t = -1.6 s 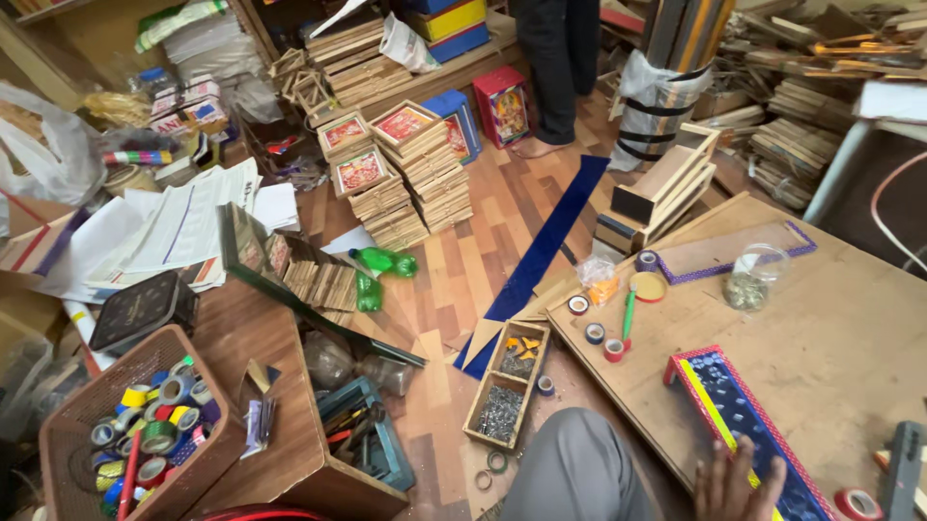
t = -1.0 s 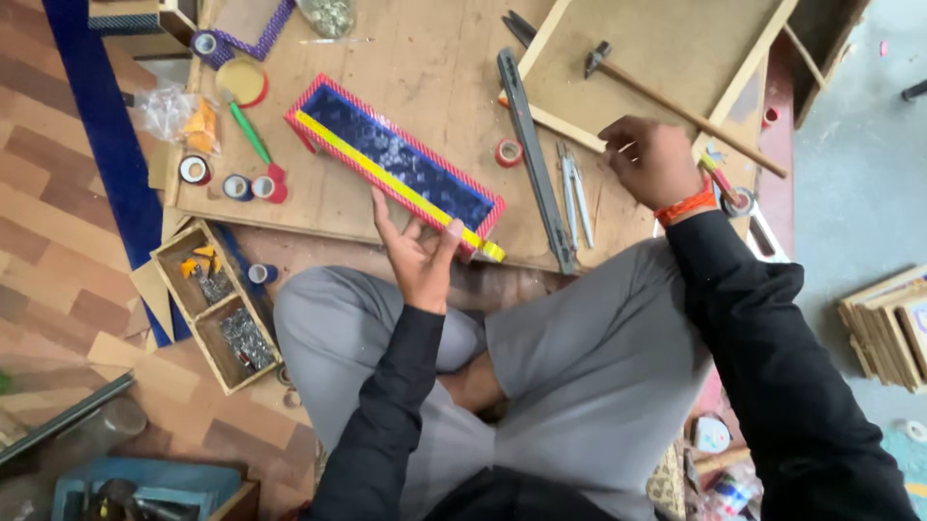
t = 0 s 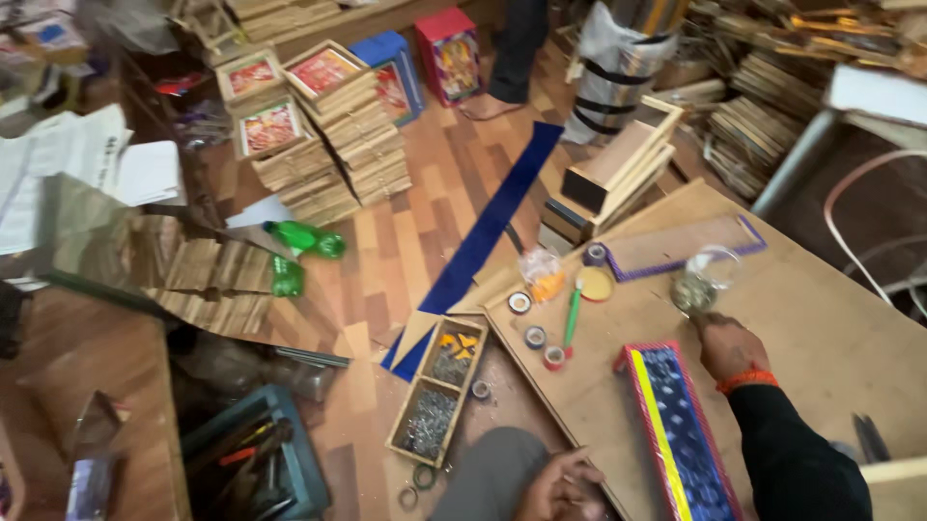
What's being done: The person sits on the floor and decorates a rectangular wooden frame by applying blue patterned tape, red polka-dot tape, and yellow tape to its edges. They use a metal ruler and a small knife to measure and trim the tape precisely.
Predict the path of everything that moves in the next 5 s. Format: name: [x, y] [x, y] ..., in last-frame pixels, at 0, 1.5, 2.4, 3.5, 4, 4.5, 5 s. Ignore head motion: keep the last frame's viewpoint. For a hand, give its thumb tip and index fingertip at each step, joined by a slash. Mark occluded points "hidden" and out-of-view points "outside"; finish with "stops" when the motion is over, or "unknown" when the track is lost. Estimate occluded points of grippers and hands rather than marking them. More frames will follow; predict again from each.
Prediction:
rectangular wooden frame with blue, red and yellow tape: [678, 434] [678, 434] [693, 456] [690, 466] [676, 464] [676, 464] [683, 452]
small thin knife blade: hidden [709, 519] outside [654, 349] [621, 329] [611, 329] [735, 504]
left hand: [598, 507]/[588, 450] outside outside [680, 394]/[665, 385] [667, 357]/[652, 348] [663, 354]/[645, 343] outside/[753, 459]
right hand: [704, 336]/[694, 321] [675, 500]/[696, 479] outside outside outside outside outside

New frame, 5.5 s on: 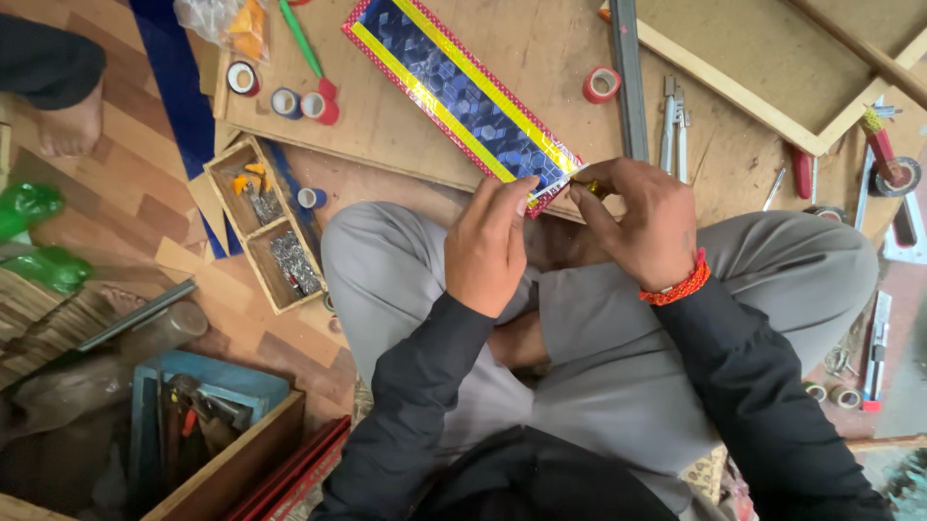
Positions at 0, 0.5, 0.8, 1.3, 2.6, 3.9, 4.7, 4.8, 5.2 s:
rectangular wooden frame with blue, red and yellow tape: [461, 94] [457, 101] [454, 100] [457, 105] [512, 16] [493, 68] [488, 78] [500, 73] [490, 80]
yellow tape roll: [591, 188] [589, 178] [590, 184] [582, 189] hidden hidden hidden hidden [499, 181]
small thin knife blade: hidden hidden hidden hidden [459, 24] [418, 143] [425, 129] [429, 127] [454, 165]
left hand: [518, 210]/[533, 176] [522, 235]/[541, 196] [515, 240]/[534, 202] [518, 229]/[534, 196] [477, 79]/[475, 26] [435, 143]/[426, 141] [465, 144]/[384, 90] [444, 126]/[399, 82] [436, 183]/[441, 158]
right hand: [578, 196]/[588, 179] [587, 184]/[604, 166] [590, 184]/[608, 168] [576, 200]/[602, 181] [440, 101]/[436, 63] [493, 197]/[481, 177] [498, 191]/[488, 181] [497, 191]/[489, 181] [497, 187]/[493, 170]

